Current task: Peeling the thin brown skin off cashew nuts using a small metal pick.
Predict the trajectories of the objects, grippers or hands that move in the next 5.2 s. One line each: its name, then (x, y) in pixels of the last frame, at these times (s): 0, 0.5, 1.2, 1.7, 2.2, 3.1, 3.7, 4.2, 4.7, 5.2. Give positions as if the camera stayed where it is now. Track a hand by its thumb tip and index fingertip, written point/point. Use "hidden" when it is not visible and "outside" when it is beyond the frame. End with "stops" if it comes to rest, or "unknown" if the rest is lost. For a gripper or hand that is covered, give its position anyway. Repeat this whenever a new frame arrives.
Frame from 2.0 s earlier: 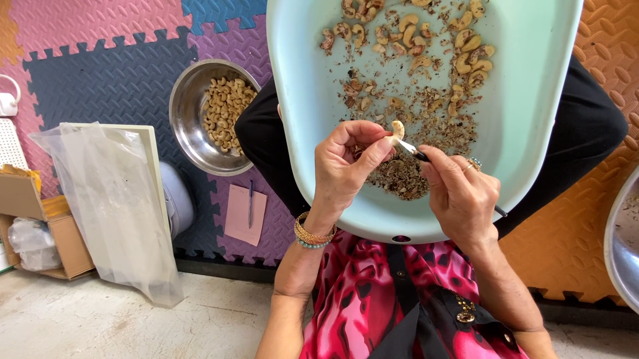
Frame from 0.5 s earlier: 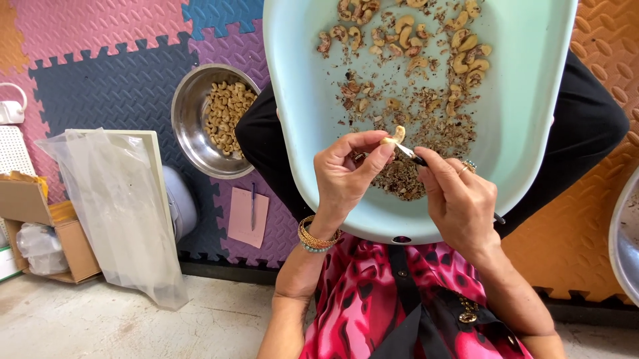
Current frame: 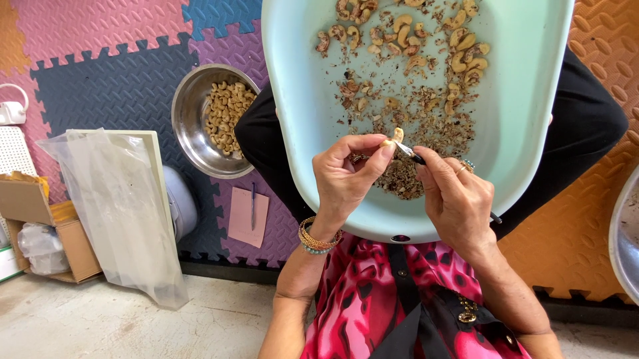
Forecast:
small metal pick with black handle: (417, 159) (415, 158) (415, 160) (418, 154) (418, 162) (424, 163) (423, 160) (427, 157) (443, 155) (462, 144)
pale cashew nut: (396, 137) (395, 143) (391, 139) (396, 145) (396, 140) (401, 146) (386, 172) hidden hidden hidden
left hand: (391, 151)/(382, 142) (388, 155)/(380, 146) (374, 144)/(375, 140) (383, 151)/(379, 146) (392, 156)/(382, 148) (395, 159)/(389, 149) (380, 179)/(377, 170) (233, 127)/(210, 112) (410, 48)/(411, 35) (408, 119)/(411, 109)
right hand: (426, 163)/(417, 148) (425, 162)/(416, 146) (425, 167)/(415, 149) (428, 160)/(420, 143) (427, 168)/(417, 151) (434, 169)/(424, 153) (434, 165)/(424, 148) (432, 163)/(424, 149) (447, 167)/(447, 149) (443, 146)/(449, 124)

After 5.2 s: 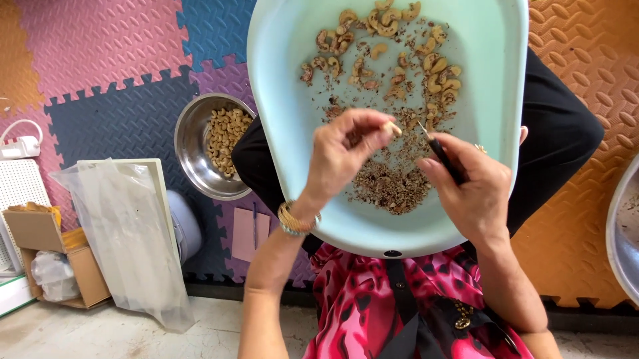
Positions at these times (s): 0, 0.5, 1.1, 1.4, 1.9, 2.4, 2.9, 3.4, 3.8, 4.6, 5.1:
small metal pick with black handle: (442, 156) (429, 156) (427, 162) (425, 164) (412, 178) (410, 177) (411, 176) (425, 169) (422, 169) (405, 177) (406, 175)
cashew nut with brown skin patches: (392, 129) (395, 157) (392, 167) (389, 165) (389, 167) (388, 168) (390, 168) (393, 167) (392, 171) (379, 164) (381, 165)
left hand: (389, 134)/(391, 125) (390, 169)/(389, 157) (393, 179)/(398, 150) (390, 180)/(396, 153) (388, 182)/(395, 154) (387, 183)/(391, 157) (389, 184)/(391, 156) (397, 182)/(397, 151) (391, 185)/(396, 157) (373, 176)/(381, 152) (376, 178)/(384, 154)
right hand: (425, 158)/(429, 137) (408, 154)/(406, 152) (401, 160)/(411, 159) (420, 168)/(413, 156) (418, 187)/(414, 172) (416, 179)/(411, 169) (417, 178)/(411, 168) (410, 173)/(409, 165) (405, 169)/(404, 174) (408, 180)/(401, 170) (408, 176)/(405, 166)

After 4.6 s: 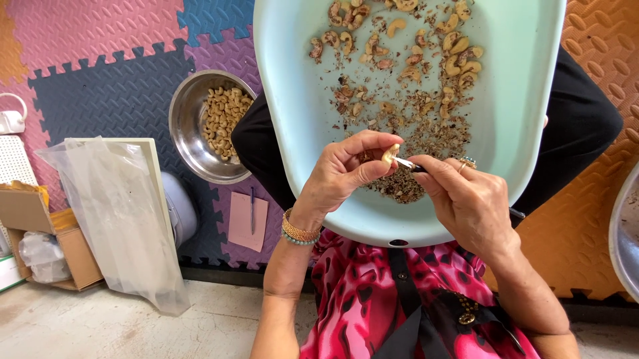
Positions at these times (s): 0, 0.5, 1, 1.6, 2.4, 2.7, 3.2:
small metal pick with black handle: (417, 169) (418, 166) (420, 166) (417, 164) (417, 165) (419, 162) (426, 159)
right hand: (421, 172)/(414, 161) (421, 168)/(417, 157) (425, 169)/(414, 156) (423, 165)/(418, 153) (420, 169)/(415, 154) (427, 163)/(420, 149) (431, 163)/(420, 152)

